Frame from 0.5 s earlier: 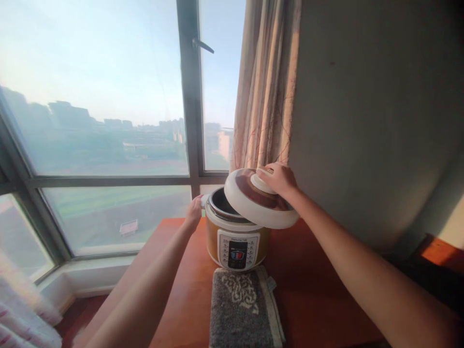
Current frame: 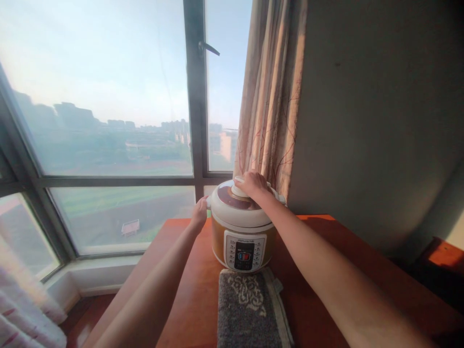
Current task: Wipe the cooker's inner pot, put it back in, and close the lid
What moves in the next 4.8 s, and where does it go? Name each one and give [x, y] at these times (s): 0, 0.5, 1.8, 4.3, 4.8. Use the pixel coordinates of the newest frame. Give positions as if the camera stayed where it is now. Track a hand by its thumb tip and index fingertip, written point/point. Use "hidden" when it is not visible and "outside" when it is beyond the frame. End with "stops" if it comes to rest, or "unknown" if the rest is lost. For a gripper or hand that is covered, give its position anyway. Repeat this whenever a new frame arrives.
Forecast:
white and brown cooker lid: [243, 201] [242, 200] [246, 201] [310, 212] [310, 211]
gold and white electric cooker body: [243, 244] [243, 244] [245, 244] [309, 254] [309, 252]
left hand: [204, 198]/[210, 197] [205, 198]/[210, 196] [205, 200]/[209, 196] [264, 211]/[261, 205] [264, 210]/[262, 205]
right hand: [234, 179]/[243, 179] [235, 179]/[243, 179] [282, 187]/[280, 193] unknown

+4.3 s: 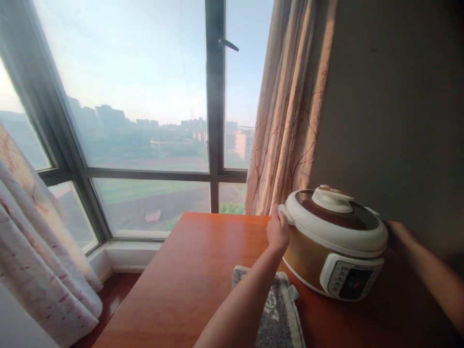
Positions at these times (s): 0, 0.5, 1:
left hand: [280, 211]/[277, 205] [280, 210]/[278, 204] [275, 292]/[277, 273]

